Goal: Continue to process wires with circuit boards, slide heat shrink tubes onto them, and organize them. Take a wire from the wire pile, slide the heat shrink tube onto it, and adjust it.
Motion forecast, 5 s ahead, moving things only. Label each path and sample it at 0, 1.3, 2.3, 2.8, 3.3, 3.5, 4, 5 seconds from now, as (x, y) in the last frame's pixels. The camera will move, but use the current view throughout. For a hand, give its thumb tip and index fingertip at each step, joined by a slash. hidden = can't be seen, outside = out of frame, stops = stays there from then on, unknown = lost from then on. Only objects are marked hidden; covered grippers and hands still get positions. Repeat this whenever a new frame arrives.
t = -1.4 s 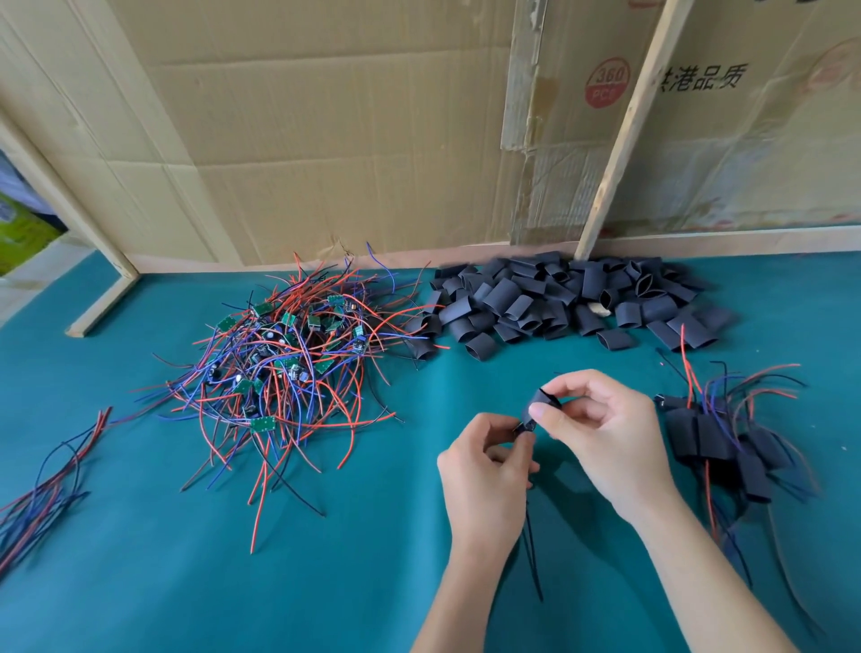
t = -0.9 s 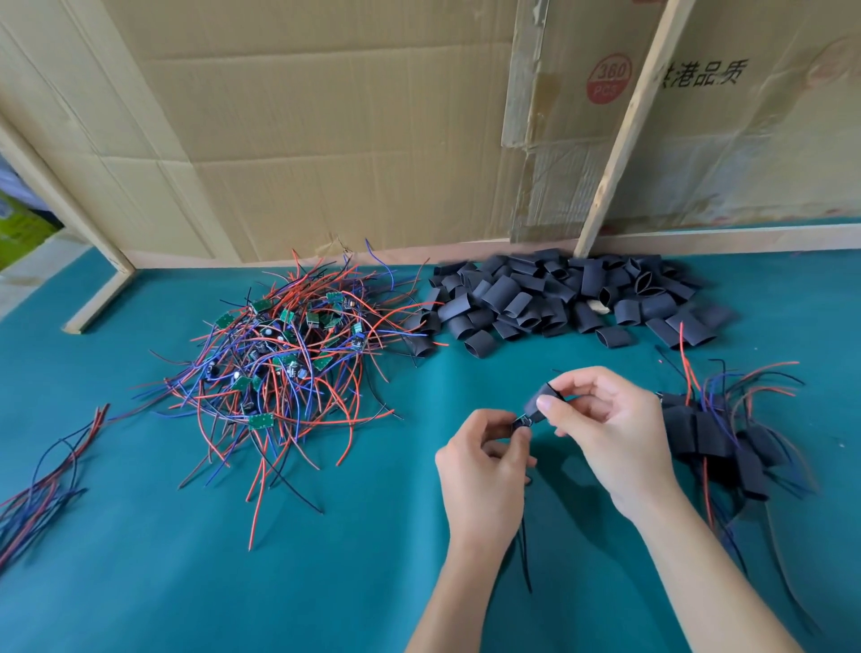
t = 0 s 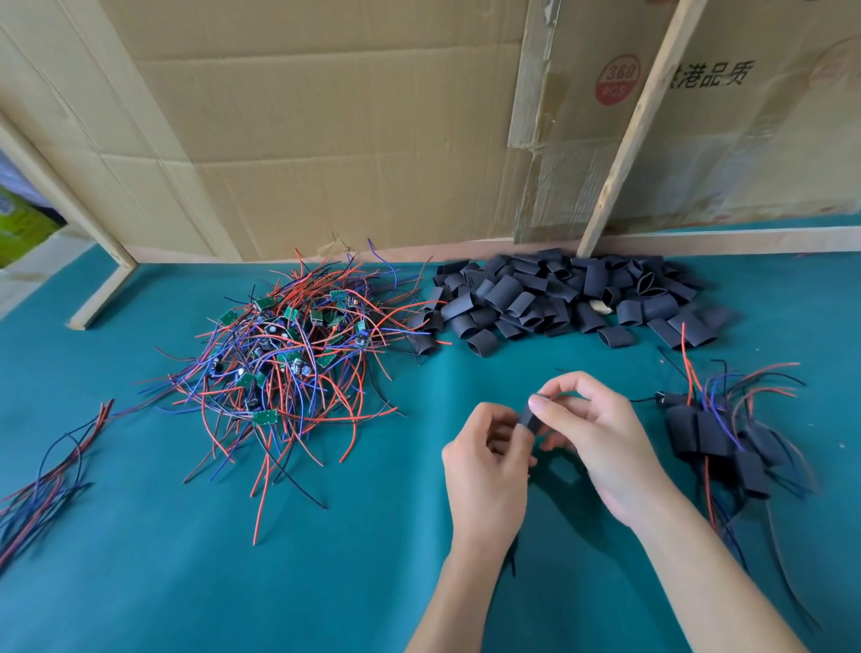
black heat shrink tube: (533, 419) (743, 410) stops
circuit board with red and blue wires: hidden (422, 312) (473, 423) (482, 423) (498, 425) (501, 427) (501, 426) (523, 417)
black heat shrink tube: (484, 342) (484, 342) (480, 339) (504, 356) (583, 315) (566, 301) (527, 347) (532, 392)
left hand: (524, 424)/(525, 432) (504, 435)/(515, 429) (473, 424)/(478, 416) (482, 423)/(488, 415) (499, 430)/(507, 423) (499, 431)/(509, 425) (509, 426)/(520, 418) (511, 427)/(523, 422)
right hand: (532, 406)/(539, 406) (425, 270)/(423, 274) (493, 351)/(464, 326) (490, 366)/(494, 349) (585, 310)/(582, 313) (568, 294)/(567, 298) (529, 332)/(530, 343) (532, 371)/(536, 379)

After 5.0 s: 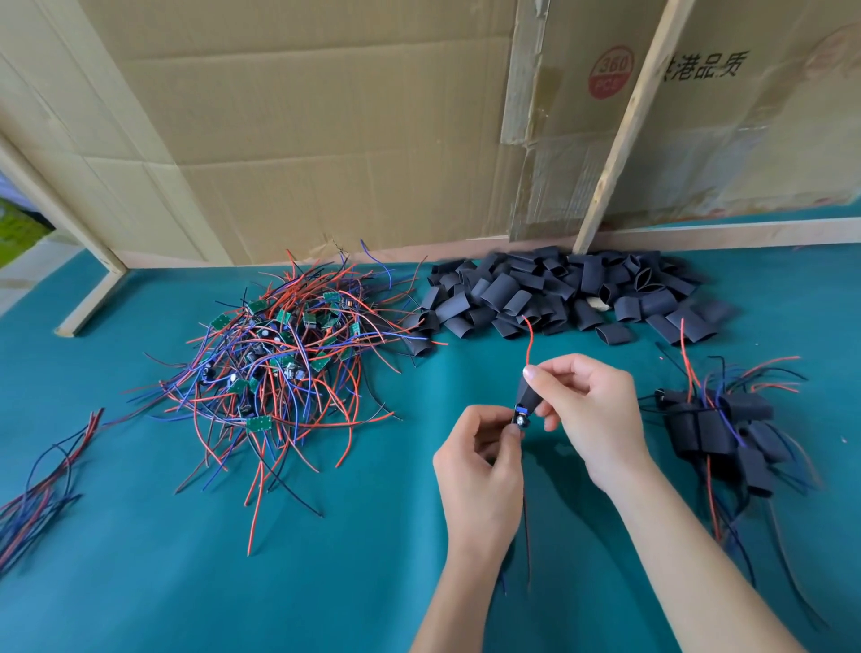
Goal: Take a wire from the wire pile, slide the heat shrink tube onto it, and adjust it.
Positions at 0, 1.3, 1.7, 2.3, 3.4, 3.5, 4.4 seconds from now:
circuit board with red and blue wires: (521, 417) (669, 442) (669, 442) hidden hidden hidden hidden
black heat shrink tube: (530, 392) (665, 431) stops
circuit board with black and red wires: hidden hidden (353, 334) (382, 347) (513, 444) (512, 442) (511, 450)
black heat shrink tube: hidden hidden hidden hidden hidden (529, 318) (529, 381)
right hand: (530, 371)/(534, 379) (708, 358)/(720, 345) (391, 393)/(370, 372) (450, 356)/(446, 363) (537, 347)/(525, 328) (525, 342)/(518, 309) (532, 385)/(528, 367)

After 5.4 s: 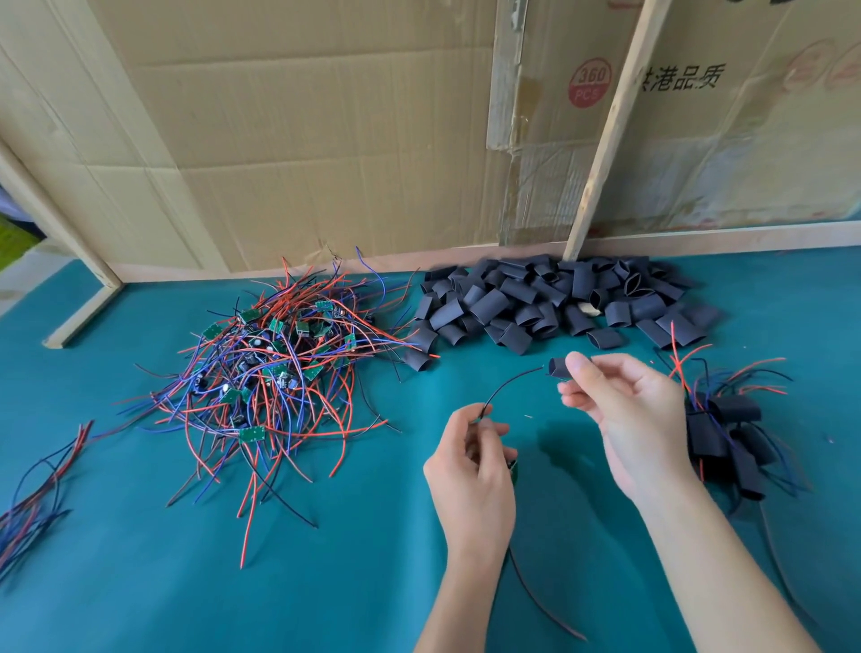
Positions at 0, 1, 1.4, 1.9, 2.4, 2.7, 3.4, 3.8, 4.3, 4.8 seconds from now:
circuit board with black and red wires: (507, 462) (558, 446) (541, 445) (513, 420) (517, 422) (518, 424) (511, 419) (516, 423) stops
black heat shrink tube: (560, 368) (582, 374) (565, 381) (564, 380) (588, 361) (567, 366) (551, 377) (573, 369) (590, 368) (565, 369)
left hand: (480, 427)/(496, 416) (542, 445)/(553, 434) (560, 452)/(549, 435) (524, 430)/(519, 414) (528, 433)/(526, 417) (528, 434)/(521, 414) (519, 429)/(516, 421) (524, 433)/(522, 423) stops
right hand: (574, 359)/(578, 368) (589, 363)/(608, 351) (574, 370)/(584, 356) (572, 366)/(598, 353) (602, 354)/(603, 360) (585, 363)/(565, 346) (558, 379)/(550, 358) (590, 357)/(584, 367) (604, 349)/(588, 346) (582, 363)/(574, 352)

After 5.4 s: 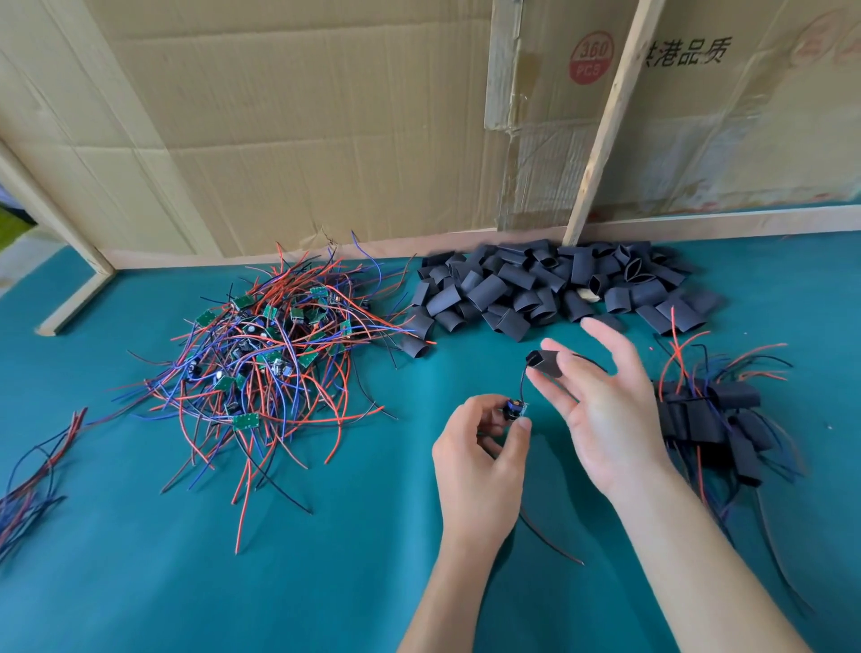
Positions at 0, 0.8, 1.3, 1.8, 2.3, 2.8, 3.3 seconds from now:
black heat shrink tube: (543, 364) (553, 369) (539, 380) (531, 392) (522, 396) stops
right hand: (560, 357)/(577, 323) (569, 354)/(555, 348) (549, 362)/(537, 360) (531, 384)/(520, 369) (531, 393)/(517, 371) (526, 387)/(521, 374) (524, 386)/(515, 374)

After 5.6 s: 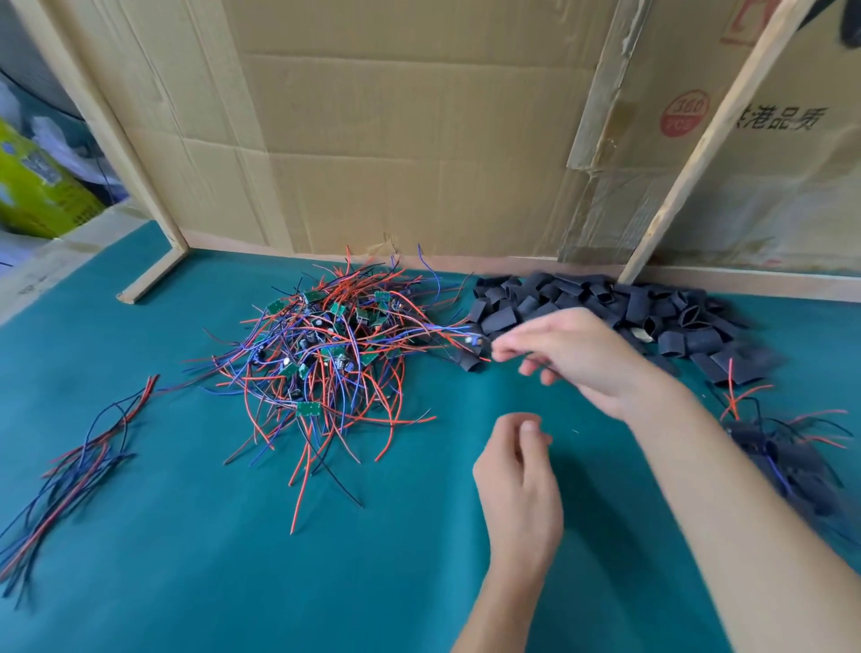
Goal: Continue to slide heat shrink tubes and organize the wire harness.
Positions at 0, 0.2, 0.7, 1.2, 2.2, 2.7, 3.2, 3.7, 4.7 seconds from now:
circuit board with blue, red and black wires: (472, 341) (539, 420) (552, 443) (554, 445) (557, 448) (552, 444) (566, 436) (576, 442) hidden
black heat shrink tube: (571, 353) (571, 353) (570, 352) (599, 330) (586, 318) (562, 385) (573, 420) (571, 434) hidden
left hand: (526, 424)/(550, 428) (514, 413)/(553, 426) (543, 434)/(566, 438) (551, 439)/(573, 446) (554, 441)/(574, 452) (550, 433)/(569, 436) (551, 454)/(552, 421) (559, 459)/(568, 444) (548, 455)/(562, 441)
right hand: (508, 347)/(498, 359) (576, 462)/(549, 459) (565, 367)/(574, 342) (596, 323)/(597, 322) (588, 305)/(586, 311) (561, 372)/(564, 365) (580, 413)/(579, 407) (574, 414)/(576, 417) (575, 347)/(577, 354)

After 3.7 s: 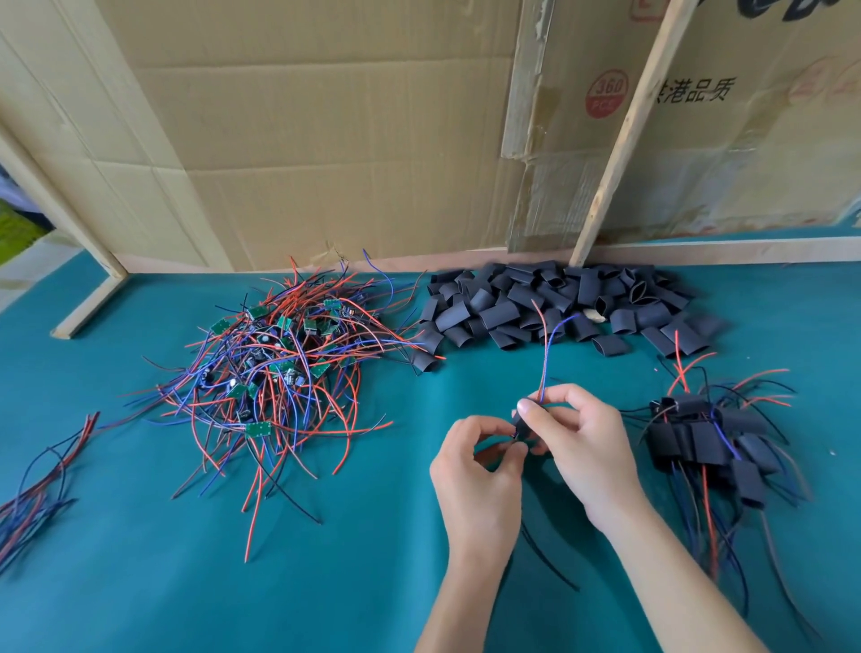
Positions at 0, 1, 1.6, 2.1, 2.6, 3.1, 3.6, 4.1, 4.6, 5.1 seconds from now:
circuit board with blue, red and black wires: (519, 435) hidden (615, 404) (615, 404) (615, 404) (615, 404) (615, 404) (615, 404) hidden hidden
black heat shrink tube: (525, 424) hidden (627, 397) stops
green circuit board with wires: hidden hidden (337, 367) (420, 419) (475, 436) (470, 436) (477, 433) (502, 437) (513, 441) (520, 445)
black heat shrink tube: hidden hidden hidden hidden hidden (508, 319) (498, 413) (520, 426) (638, 377) (560, 400)
left hand: (513, 451)/(518, 436) (501, 449)/(512, 434) (484, 435)/(494, 431) (431, 411)/(455, 425) (470, 412)/(484, 460) (471, 424)/(497, 453) (479, 411)/(492, 453) (511, 418)/(536, 417) (515, 427)/(537, 425) (529, 431)/(541, 441)
right hand: (525, 405)/(527, 407) (513, 339)/(518, 345) (420, 355)/(430, 373) (522, 488)/(533, 503) (513, 360)/(505, 369) (502, 328)/(511, 314) (502, 436)/(522, 418) (520, 456)/(533, 429) (657, 371)/(662, 375) (571, 402)/(572, 390)

